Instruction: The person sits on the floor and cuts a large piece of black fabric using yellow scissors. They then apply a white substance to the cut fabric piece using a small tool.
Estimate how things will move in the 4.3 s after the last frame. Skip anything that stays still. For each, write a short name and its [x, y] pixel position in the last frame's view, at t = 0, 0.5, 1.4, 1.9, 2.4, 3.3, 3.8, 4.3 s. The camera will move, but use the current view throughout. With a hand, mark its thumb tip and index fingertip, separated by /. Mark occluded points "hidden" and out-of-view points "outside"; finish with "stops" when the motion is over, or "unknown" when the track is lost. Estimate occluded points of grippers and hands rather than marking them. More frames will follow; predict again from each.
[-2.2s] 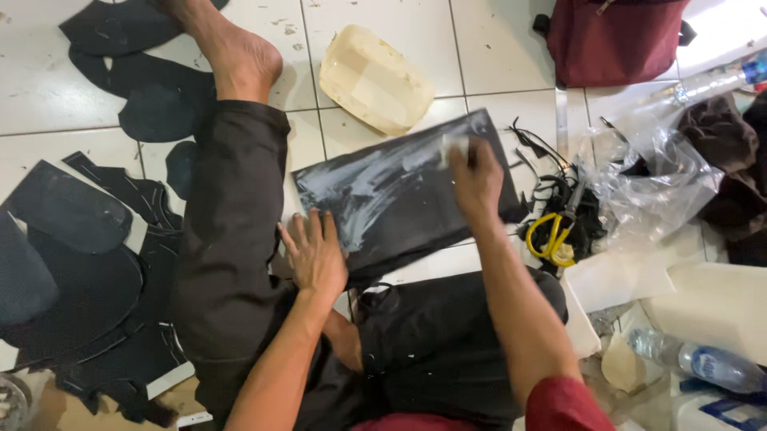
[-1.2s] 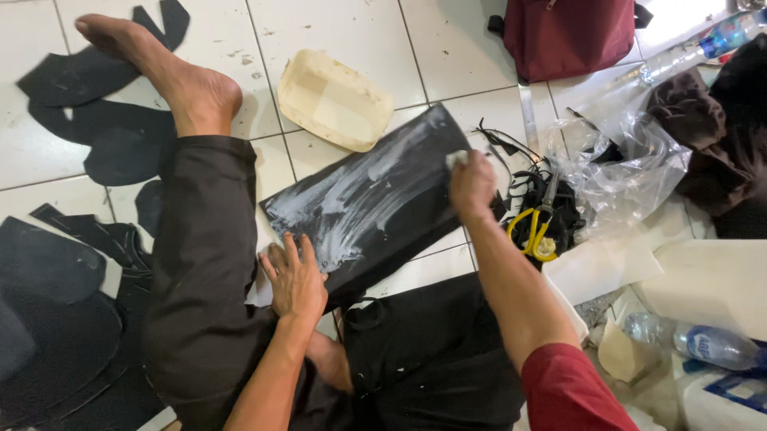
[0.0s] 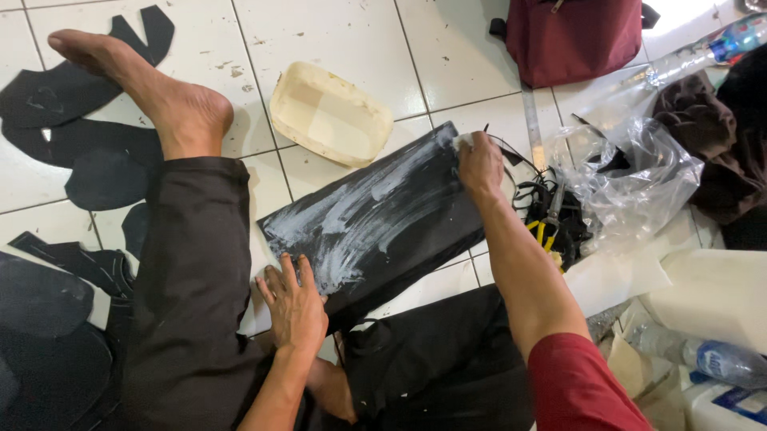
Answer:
small white glue applicator: [463, 141] [451, 135] [473, 140] [353, 130] [417, 227] [392, 231] [320, 273] [339, 294]
left hand: [321, 297]/[301, 259] [320, 300]/[303, 266] [334, 292]/[307, 254] [336, 275]/[305, 243] [337, 291]/[309, 252] [321, 289]/[311, 256] [297, 287]/[313, 258] [314, 292]/[309, 257]
right hand: [463, 144]/[465, 145] [441, 152]/[448, 149] [467, 144]/[475, 138] [352, 126]/[356, 122] [416, 226]/[424, 227] [395, 237]/[403, 228] [326, 282]/[327, 273] [349, 294]/[352, 285]

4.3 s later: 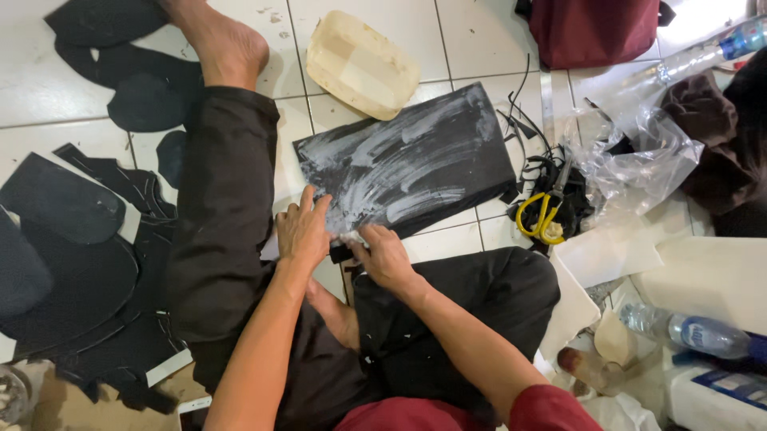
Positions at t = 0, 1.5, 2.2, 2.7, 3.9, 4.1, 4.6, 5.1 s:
black rectangular fabric piece: [405, 166] [408, 164] [391, 175] [384, 174] stops
small white glue applicator: [351, 238] [298, 129] [379, 79] [459, 180] [495, 179] [372, 211] [479, 164] [480, 144]
left hand: [329, 230]/[327, 197] [334, 240]/[318, 198] [319, 220]/[315, 197] [331, 230]/[326, 204] [329, 237]/[322, 213] stops
right hand: [360, 240]/[364, 231] [298, 141]/[303, 132] [381, 86]/[384, 77] [457, 182]/[464, 182] [485, 185]/[495, 184] [387, 216]/[390, 209] [487, 165]/[496, 163] [480, 148]/[487, 148]

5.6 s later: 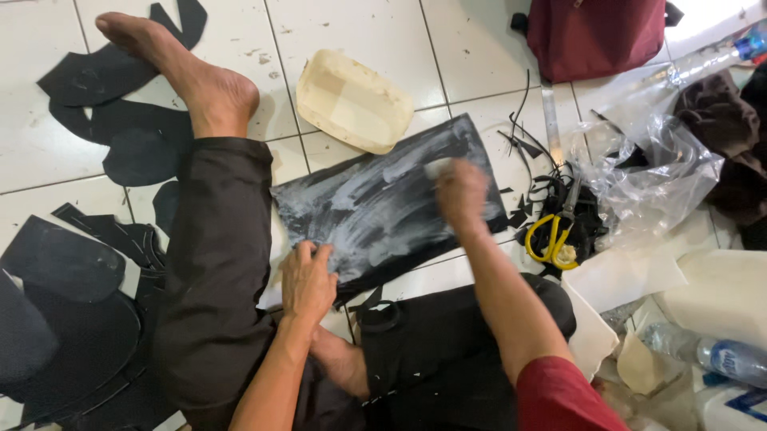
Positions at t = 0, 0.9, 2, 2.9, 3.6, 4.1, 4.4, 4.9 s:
black rectangular fabric piece: [388, 207] [418, 212] [416, 222] [407, 213] [408, 216] [406, 217] [411, 219] [416, 219]
small white glue applicator: [437, 169] [350, 190] [495, 140] [512, 202] [396, 200] [397, 186] [349, 179] [330, 233]
left hand: [335, 277]/[330, 253] [343, 291]/[347, 279] [344, 290]/[347, 278] [350, 275]/[327, 246] [350, 275]/[331, 248] [341, 279]/[328, 251] [350, 279]/[333, 251] [312, 252]/[320, 226]
right hand: [436, 175]/[442, 168] [361, 194]/[366, 186] [491, 145]/[499, 145] [511, 208]/[520, 199] [401, 205]/[404, 190] [393, 196]/[398, 189] [352, 188]/[356, 172] [337, 236]/[340, 233]

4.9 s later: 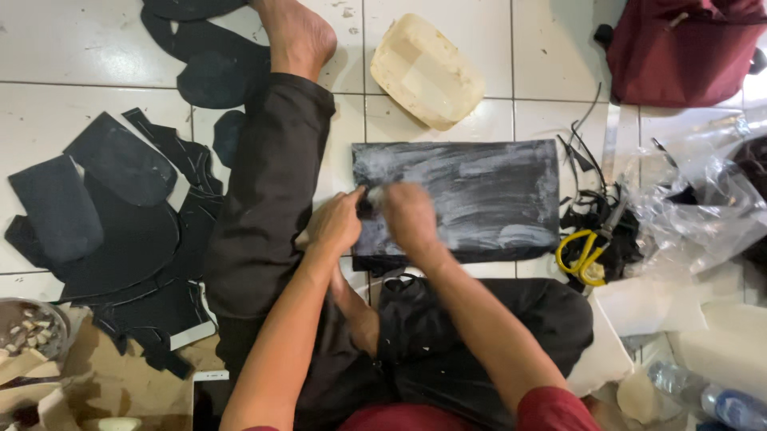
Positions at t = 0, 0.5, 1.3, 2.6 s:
black rectangular fabric piece: [457, 202] [476, 212] [473, 203] [600, 254]
small white glue applicator: [374, 195] [430, 252] [483, 147] [501, 274]
left hand: [350, 211]/[361, 189] [371, 230]/[364, 192] [369, 227]/[360, 210] [435, 242]/[436, 200]
right hand: [380, 199]/[383, 198] [432, 255]/[432, 243] [480, 156]/[489, 149] [507, 274]/[510, 272]

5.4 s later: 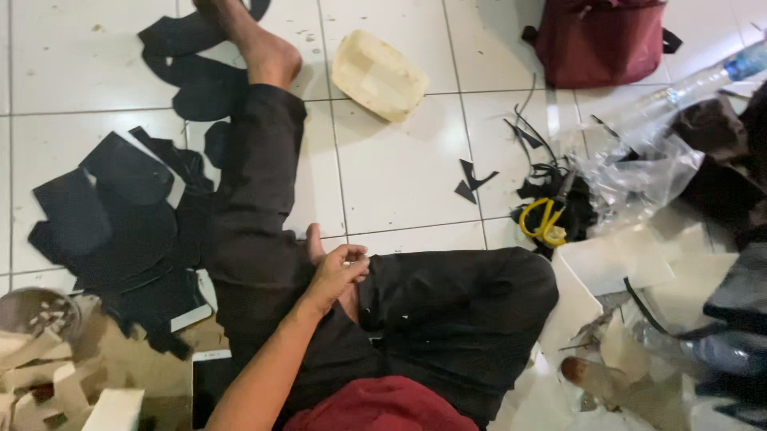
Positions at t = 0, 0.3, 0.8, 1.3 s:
small white glue applicator: hidden [539, 224] [380, 249] [372, 250]

